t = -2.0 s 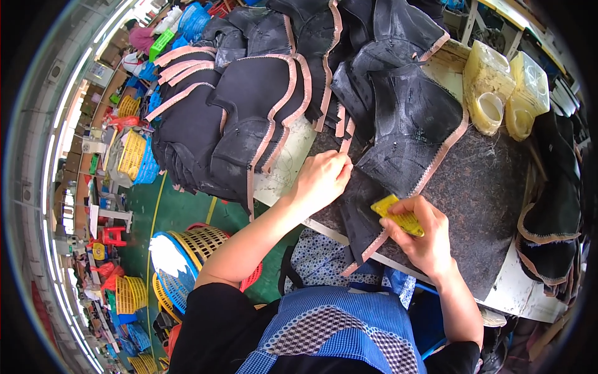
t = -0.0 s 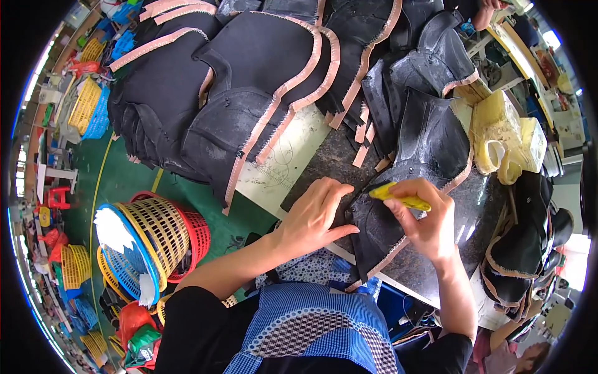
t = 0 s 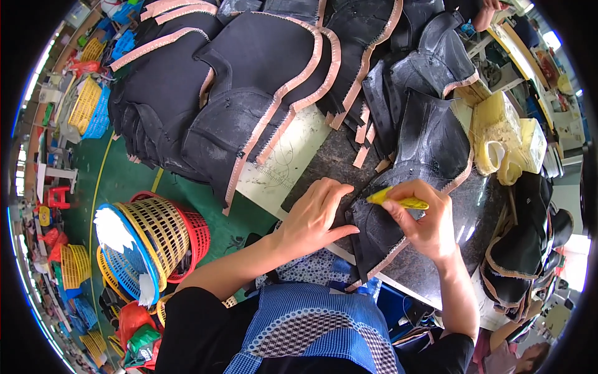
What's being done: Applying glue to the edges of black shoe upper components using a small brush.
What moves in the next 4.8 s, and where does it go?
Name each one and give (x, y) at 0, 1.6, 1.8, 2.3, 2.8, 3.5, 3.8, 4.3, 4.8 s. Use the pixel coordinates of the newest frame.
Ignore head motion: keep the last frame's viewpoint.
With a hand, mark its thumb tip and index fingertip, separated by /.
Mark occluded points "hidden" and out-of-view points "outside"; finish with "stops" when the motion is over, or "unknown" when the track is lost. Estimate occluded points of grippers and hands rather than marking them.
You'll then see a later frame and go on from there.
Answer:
yellow glue brush: (394, 199) (493, 236) (497, 240) (494, 231) (492, 238) (504, 162) (496, 174) (433, 217) (454, 221)
black shoe upper with pink trim: (416, 178) (485, 12) hidden (315, 2) stops
black shoe upper with pink trim: (245, 89) (245, 89) (245, 89) (245, 89) (229, 97) (408, 197) (407, 195) (398, 194) (399, 197)
right hand: (387, 207)/(401, 200) (510, 240)/(505, 236) (513, 242)/(509, 236) (514, 231)/(506, 231) (516, 239)/(507, 235) (517, 160)/(512, 158) (514, 167)/(503, 166) (441, 201)/(442, 207) (467, 209)/(465, 214)

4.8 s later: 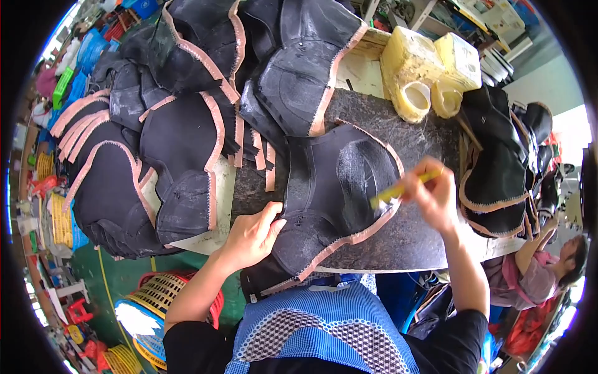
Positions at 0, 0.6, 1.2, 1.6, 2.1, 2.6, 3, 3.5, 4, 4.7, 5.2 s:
yellow glue brush: (397, 191) (391, 136) (459, 115) (438, 116) (349, 196) (372, 223) (360, 169) (335, 200) (334, 226) (426, 100) (320, 183)
black shoe upper with pink trim: (322, 198) (334, 195) (326, 204) (335, 209) (321, 214) (328, 212) (330, 220) (321, 220) (324, 194) (325, 169) (308, 181)
left hand: (283, 222)/(280, 211) (282, 225)/(279, 218) (295, 153)/(296, 129) (300, 165)/(291, 174) (302, 169)/(294, 170) (299, 175)/(292, 166) (305, 191)/(305, 181) (310, 162)/(320, 156) (305, 128)/(314, 118) (258, 209)/(255, 197) (256, 224)/(254, 222)
right hand: (404, 173)/(407, 177) (396, 126)/(401, 134) (467, 107)/(460, 107) (453, 103)/(442, 106) (362, 168)/(361, 179) (375, 210)/(382, 213) (388, 145)/(368, 150) (357, 177)/(346, 178) (357, 209)/(345, 209) (438, 89)/(434, 91) (341, 166)/(334, 167)

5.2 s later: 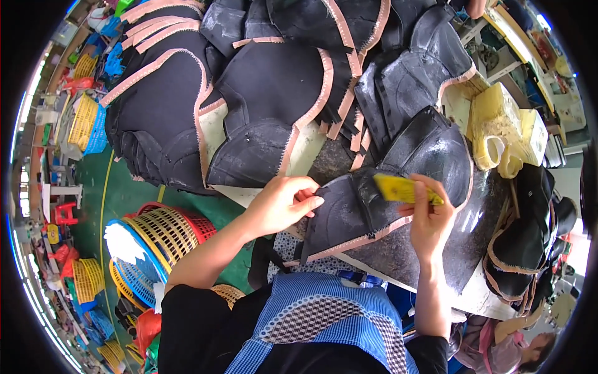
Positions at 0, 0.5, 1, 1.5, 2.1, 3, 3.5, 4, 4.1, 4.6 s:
yellow glue brush: (402, 189) (376, 223) (372, 221) (377, 203) (490, 243) (485, 238) (498, 234) (526, 204) (525, 183) (514, 179)
black shoe upper with pink trim: (392, 182) (395, 186) (395, 183) (388, 184) (489, 121) (425, 70) stops
black shoe upper with pink trim: (266, 110) (266, 110) (266, 110) (266, 110) (266, 110) (266, 110) (240, 121) (376, 212) (388, 211) (400, 206)
left hand: (321, 201)/(317, 199) (318, 204)/(321, 200) (316, 205)/(321, 199) (319, 215)/(326, 206) unknown
right hand: (428, 183)/(418, 180) (375, 215)/(385, 216) (376, 227)/(384, 219) (394, 196)/(385, 190) (503, 254)/(503, 241) (498, 248)/(501, 234) (516, 242)/(513, 230) (535, 206)/(533, 197) (530, 187)/(529, 180) (526, 181)/(520, 178)

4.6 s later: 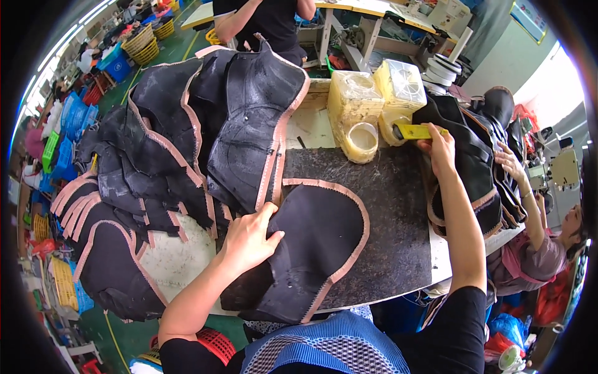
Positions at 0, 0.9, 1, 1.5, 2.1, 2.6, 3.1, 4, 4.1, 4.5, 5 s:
yellow glue brush: (415, 132) (356, 232) (357, 232) (384, 206) (371, 168) (333, 200) (321, 279) (397, 140) (375, 164) (296, 193) (287, 222)
black shoe upper with pink trim: (304, 248) (297, 252) (304, 252) (306, 251) (299, 252) (293, 257) (287, 264) (286, 249) (283, 248) (278, 255) (254, 244)
left hand: (281, 233)/(273, 213) (281, 235)/(273, 211) (283, 235)/(274, 211) (278, 234)/(274, 217) (274, 236)/(266, 232) (272, 235)/(277, 226) (272, 241)/(275, 215) (266, 215)/(273, 205) (262, 216)/(269, 204) (266, 212)/(273, 199) (251, 175)/(257, 162)
right hand: (428, 123)/(421, 125) (354, 222)/(364, 222) (356, 213)/(365, 213) (397, 193)/(396, 198) (377, 149)/(369, 158) (337, 209)/(341, 214) (321, 262)/(326, 263) (410, 126)/(401, 130) (384, 143)/(375, 151) (308, 172)/(301, 176) (293, 213)/(287, 212)

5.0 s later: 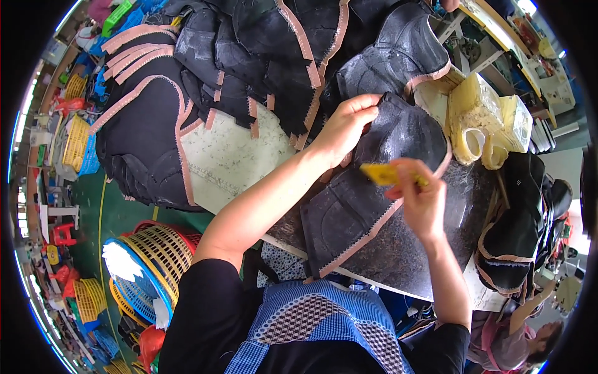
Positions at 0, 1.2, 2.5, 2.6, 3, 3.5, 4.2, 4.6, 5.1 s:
yellow glue brush: (388, 174) (499, 156) (348, 223) (360, 233) (356, 196) (473, 195) (471, 197) (457, 195) (474, 221)
black shoe upper with pink trim: (374, 178) (375, 183) (370, 182) (367, 180) (363, 182) (305, 103) (217, 28) stops
black shoe upper with pink trim: (145, 136) (145, 136) (145, 136) (145, 136) (145, 136) (145, 136) (145, 136) (145, 136) (336, 231)
left hand: (377, 110)/(387, 102) (296, 211)/(301, 200) (302, 209)/(306, 200) (305, 209)/(308, 202) (309, 217)/(312, 211) outside (238, 73)/(233, 74) (131, 159)/(119, 164) (315, 203)/(312, 182)
right hand: (401, 169)/(392, 164) (506, 152)/(499, 153) (355, 228)/(360, 218) (358, 227)/(364, 219) (371, 184)/(359, 184) (492, 207)/(486, 194) (490, 205)/(481, 196) (482, 198)/(474, 188) (495, 226)/(487, 220)

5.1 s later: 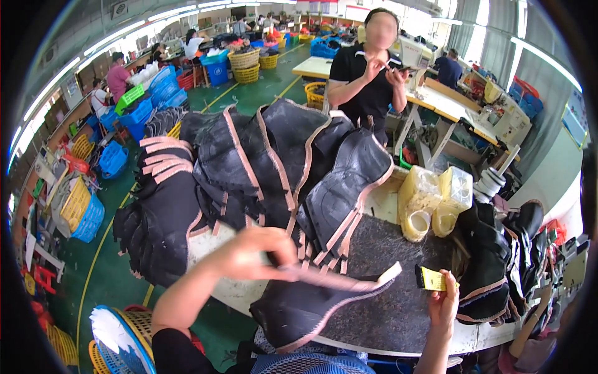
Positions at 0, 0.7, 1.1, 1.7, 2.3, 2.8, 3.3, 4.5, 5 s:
yellow glue brush: (433, 279) (425, 262) (424, 254) (424, 249) (425, 247) (428, 251) (434, 253) (450, 243) (436, 216)
black shoe upper with pink trim: (308, 299) (362, 268) (350, 271) (347, 283) (347, 283) (347, 283) (347, 283) (348, 288) (345, 291)
left hand: (291, 278)/(288, 265) (338, 263)/(341, 251) (322, 263)/(338, 236) (298, 252)/(293, 253) (336, 289)/(320, 300) outside outside (337, 262)/(340, 239) (335, 259)/(332, 248)
right hand: (452, 274)/(444, 273) (445, 255)/(436, 253) (448, 253)/(436, 248) (445, 249)/(432, 244) (446, 248)/(434, 243) (448, 252)/(440, 248) (450, 254)/(441, 249) (469, 241)/(461, 235) (448, 209)/(442, 210)

